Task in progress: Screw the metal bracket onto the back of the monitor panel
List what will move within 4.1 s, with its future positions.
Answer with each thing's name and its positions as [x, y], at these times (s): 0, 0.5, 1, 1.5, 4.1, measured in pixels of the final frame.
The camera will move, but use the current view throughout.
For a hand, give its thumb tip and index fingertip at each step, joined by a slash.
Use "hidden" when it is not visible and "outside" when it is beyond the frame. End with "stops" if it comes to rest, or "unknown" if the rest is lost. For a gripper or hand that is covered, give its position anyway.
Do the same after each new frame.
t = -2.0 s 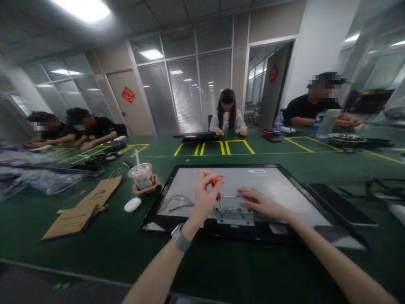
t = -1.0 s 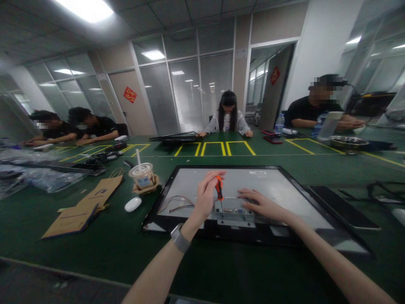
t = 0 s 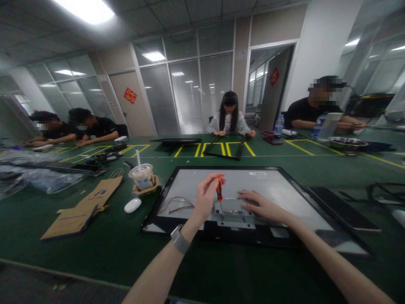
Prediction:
orange and black screwdriver: [219, 192] [219, 192] [221, 193] [221, 194] [235, 198]
left hand: [218, 179]/[224, 177] [216, 178]/[224, 174] [218, 181]/[227, 178] [221, 183]/[228, 180] [235, 195]/[235, 183]
right hand: [242, 205]/[236, 199] [242, 206]/[236, 199] [242, 206]/[236, 199] [242, 205]/[236, 200] [359, 208]/[355, 198]

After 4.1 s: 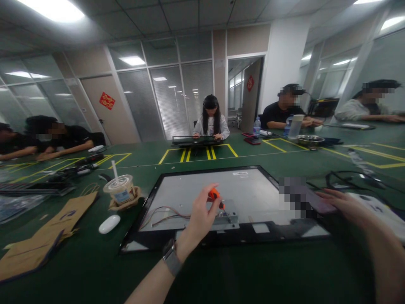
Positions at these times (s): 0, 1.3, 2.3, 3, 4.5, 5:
orange and black screwdriver: [218, 201] [222, 200] [227, 194] [227, 193] [229, 199] [229, 197]
black smartphone: [311, 197] [304, 200] stops
left hand: [218, 198]/[218, 187] [220, 194]/[224, 183] [233, 186]/[234, 184] [231, 185]/[232, 183] [240, 191]/[239, 190] [240, 189]/[238, 189]
right hand: [322, 195]/[319, 187] [251, 202]/[245, 193] [269, 191]/[280, 185] [276, 188]/[286, 184] [270, 192]/[271, 184] unknown

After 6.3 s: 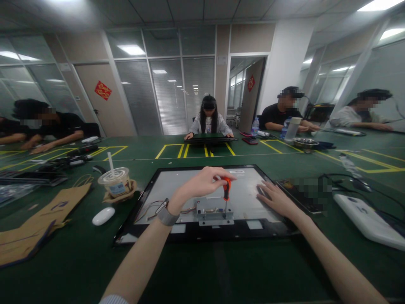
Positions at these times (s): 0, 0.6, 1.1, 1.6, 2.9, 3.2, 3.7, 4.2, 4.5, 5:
left hand: [227, 182]/[239, 180] [232, 178]/[218, 186] [239, 183]/[246, 184] [236, 181]/[241, 182] [244, 191]/[240, 191] [239, 185]/[241, 186] [236, 184]/[238, 179] [237, 184]/[237, 181] [237, 184]/[237, 180] [235, 181]/[246, 177]
right hand: [257, 196]/[256, 187] [258, 195]/[258, 185] [258, 196]/[258, 186] [257, 197]/[257, 186] [257, 197]/[255, 190] [258, 196]/[255, 190] [281, 185]/[298, 185] [281, 185]/[300, 185] [282, 185]/[296, 185] [250, 198]/[246, 190]

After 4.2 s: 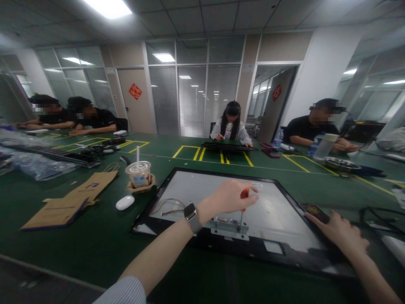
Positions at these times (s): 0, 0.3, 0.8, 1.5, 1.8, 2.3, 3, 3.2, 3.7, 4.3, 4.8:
orange and black screwdriver: [244, 204] [244, 204] [248, 205] [251, 209] [247, 209] [247, 204] [255, 212] [251, 209] [251, 210] [247, 208] [247, 207]
left hand: [258, 197]/[257, 193] [258, 197]/[257, 193] [256, 194]/[269, 192] [267, 204]/[271, 197] [258, 200]/[258, 196] [267, 201]/[262, 196] [275, 208]/[267, 201] [271, 203]/[263, 197] [266, 200]/[264, 200] [267, 208]/[253, 195] [261, 191]/[256, 203]
right hand: [307, 208]/[332, 214] [309, 208]/[327, 212] [268, 216]/[263, 205] stops

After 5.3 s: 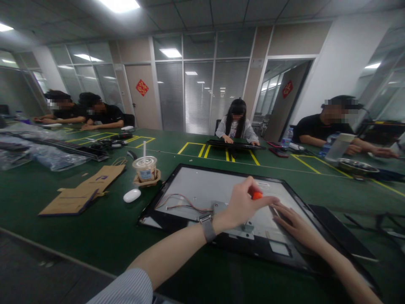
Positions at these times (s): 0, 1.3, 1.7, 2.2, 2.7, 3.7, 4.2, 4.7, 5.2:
orange and black screwdriver: [253, 205] [258, 202] [256, 201] [258, 200] stops
left hand: [279, 199]/[260, 196] [276, 197]/[273, 196] [271, 190]/[275, 195] [277, 198]/[275, 195] [278, 198]/[270, 193] [279, 199]/[268, 194] stops

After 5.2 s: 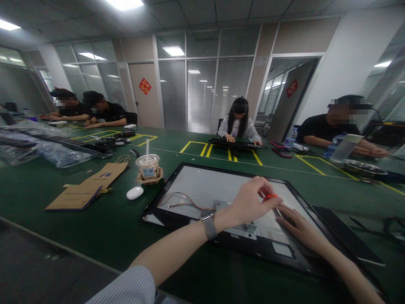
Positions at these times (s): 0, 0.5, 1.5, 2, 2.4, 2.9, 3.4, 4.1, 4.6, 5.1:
left hand: [285, 202]/[273, 196] [286, 202]/[273, 196] [286, 203]/[281, 199] stops

